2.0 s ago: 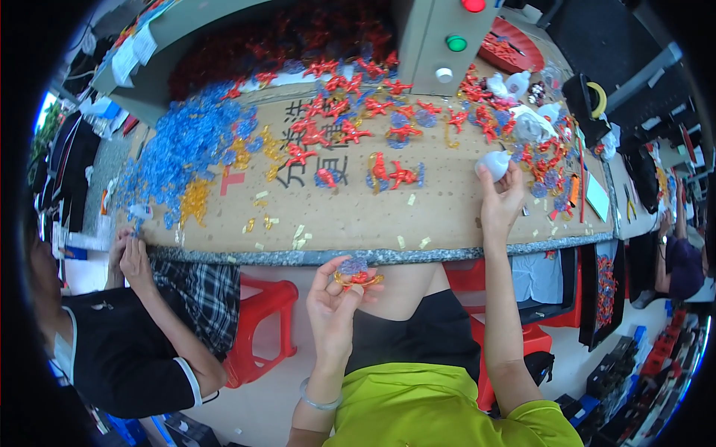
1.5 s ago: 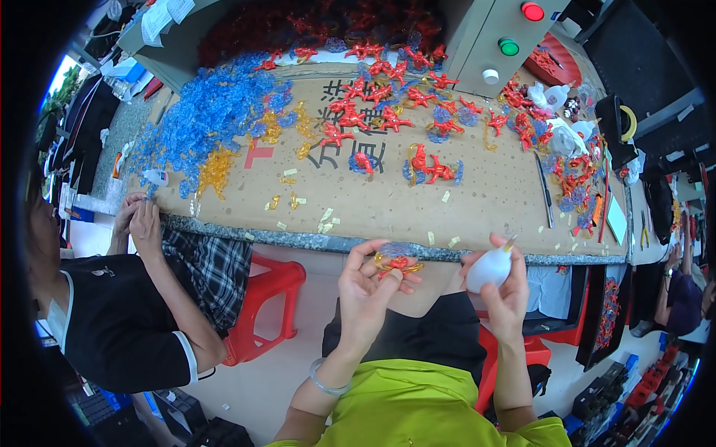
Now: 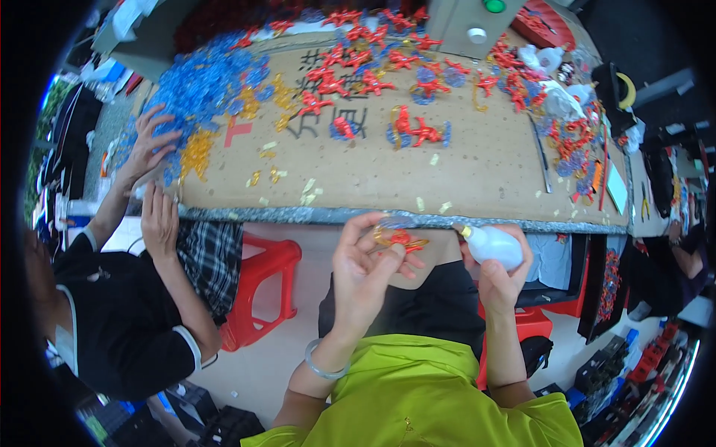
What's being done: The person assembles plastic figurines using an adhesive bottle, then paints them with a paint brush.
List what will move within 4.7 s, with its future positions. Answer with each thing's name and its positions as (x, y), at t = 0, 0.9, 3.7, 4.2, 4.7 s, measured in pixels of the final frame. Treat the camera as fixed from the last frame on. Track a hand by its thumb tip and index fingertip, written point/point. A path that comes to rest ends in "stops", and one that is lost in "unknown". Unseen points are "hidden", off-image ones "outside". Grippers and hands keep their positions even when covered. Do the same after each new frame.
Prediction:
red figurine with yellow piece and blue base: (399, 237) (311, 151) (329, 151) stops
white glue bottle with yellow nozzle: (492, 246) (505, 165) stops
orange lighter: (597, 175) hidden (527, 181) stops
left hand: (394, 245)/(386, 214) (315, 158)/(300, 139) (333, 162)/(312, 139) stops
right hand: (482, 263)/(488, 230) (587, 180)/(590, 162) (549, 164)/(519, 187) unknown

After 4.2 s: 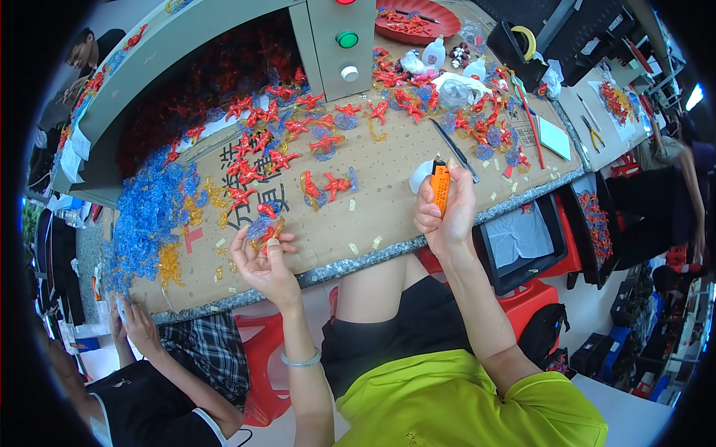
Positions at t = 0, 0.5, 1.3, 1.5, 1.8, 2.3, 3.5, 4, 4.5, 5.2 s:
red figurine with yellow piece and blue base: (264, 231) (264, 233) (254, 230) (250, 231) (248, 231) (252, 229) (274, 228) (315, 240) (333, 232) (332, 233)
white glue bottle with yellow nozzle: (421, 179) (421, 179) (421, 179) (421, 179) (421, 179) (421, 179) (383, 256) (392, 237) (401, 239) (400, 243)
orange lighter: (438, 186) (437, 187) (515, 132) (517, 131) (524, 141) stops
left hand: (272, 238)/(248, 226) (269, 239)/(249, 227) (260, 240)/(241, 226) (259, 238)/(239, 224) (258, 239)/(237, 224) (256, 239)/(237, 225) (283, 234)/(257, 223) (319, 247)/(301, 221) (336, 240)/(322, 216) (339, 241)/(323, 214)

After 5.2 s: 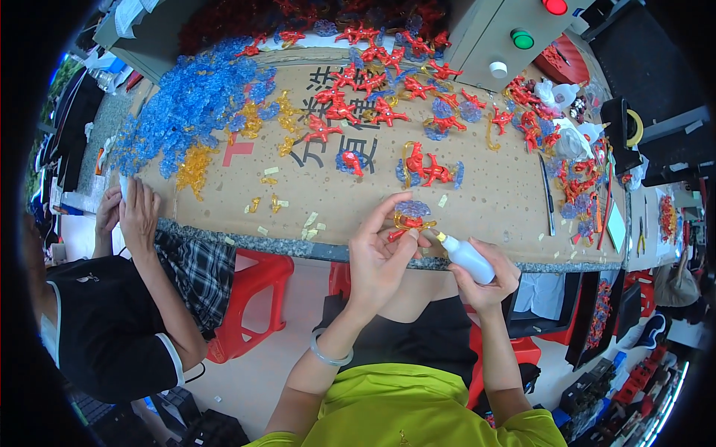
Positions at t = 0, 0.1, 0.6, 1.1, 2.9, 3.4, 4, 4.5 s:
white glue bottle with yellow nozzle: (470, 260) (468, 260) (466, 260) (465, 261) hidden (463, 261) (465, 263) (517, 204)

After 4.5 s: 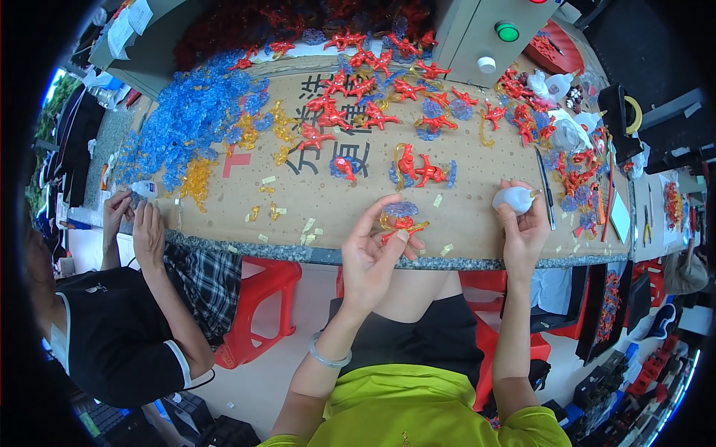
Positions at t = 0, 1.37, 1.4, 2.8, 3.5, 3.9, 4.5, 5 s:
red figurine with yellow piece and blue base: (401, 220) (412, 229) (412, 229) (413, 229) (418, 226) (423, 236) (429, 241) (446, 241)
left hand: (404, 231)/(397, 196) (410, 241)/(409, 205) (410, 241)/(409, 205) (413, 242)/(408, 205) (411, 239)/(396, 201) (416, 242)/(405, 215) (416, 243)/(410, 225) (426, 243)/(431, 225)
right hand: (501, 206)/(515, 184) (426, 239)/(434, 232) (426, 239)/(434, 232) (429, 238)/(433, 231) (438, 242)/(446, 222) (427, 259)/(422, 223) (431, 245)/(420, 227) (441, 243)/(433, 229)

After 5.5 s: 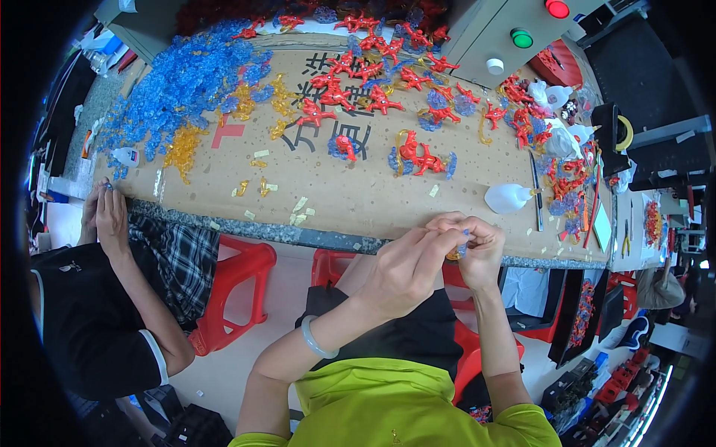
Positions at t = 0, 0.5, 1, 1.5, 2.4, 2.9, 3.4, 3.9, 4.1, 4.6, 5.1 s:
red figurine with yellow piece and blue base: (459, 245) (442, 244) (428, 266) (425, 273) (423, 274) (420, 278) (420, 286) (424, 300) (429, 308) (420, 310) (408, 309)
left hand: (433, 245)/(452, 233) (424, 251)/(442, 226) (425, 287)/(417, 238) (422, 290)/(412, 243) (408, 284)/(406, 238) (416, 293)/(416, 270) (415, 299)/(414, 281) (420, 318)/(420, 303) (422, 326)/(419, 310) (415, 330)/(411, 313) (409, 330)/(405, 313)
right hand: (441, 236)/(440, 230) (434, 253)/(435, 241) (439, 272)/(427, 268) (444, 272)/(416, 269) (437, 292)/(428, 256) (432, 295)/(430, 251) (431, 304)/(426, 264) (435, 320)/(430, 276) (441, 326)/(435, 283) (436, 330)/(427, 286) (427, 328)/(419, 290)

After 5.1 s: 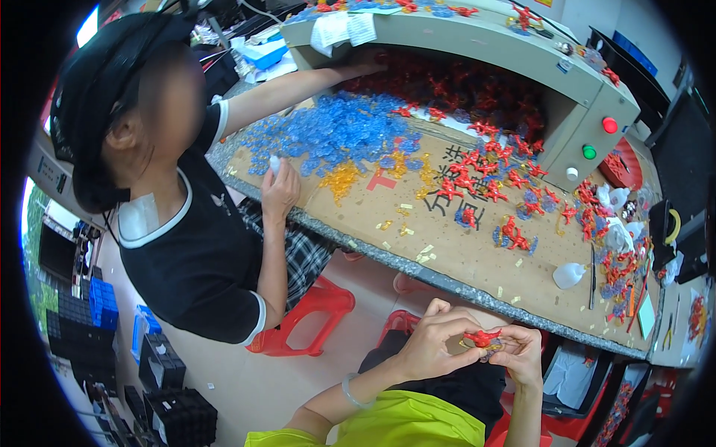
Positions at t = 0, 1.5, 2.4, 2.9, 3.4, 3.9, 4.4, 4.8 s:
left hand: (481, 352)/(482, 337) (484, 354)/(483, 339) (481, 353)/(482, 337) (475, 355)/(481, 342) (477, 354)/(483, 336) (475, 350)/(479, 334) (473, 350)/(475, 335) (468, 325)/(478, 304)

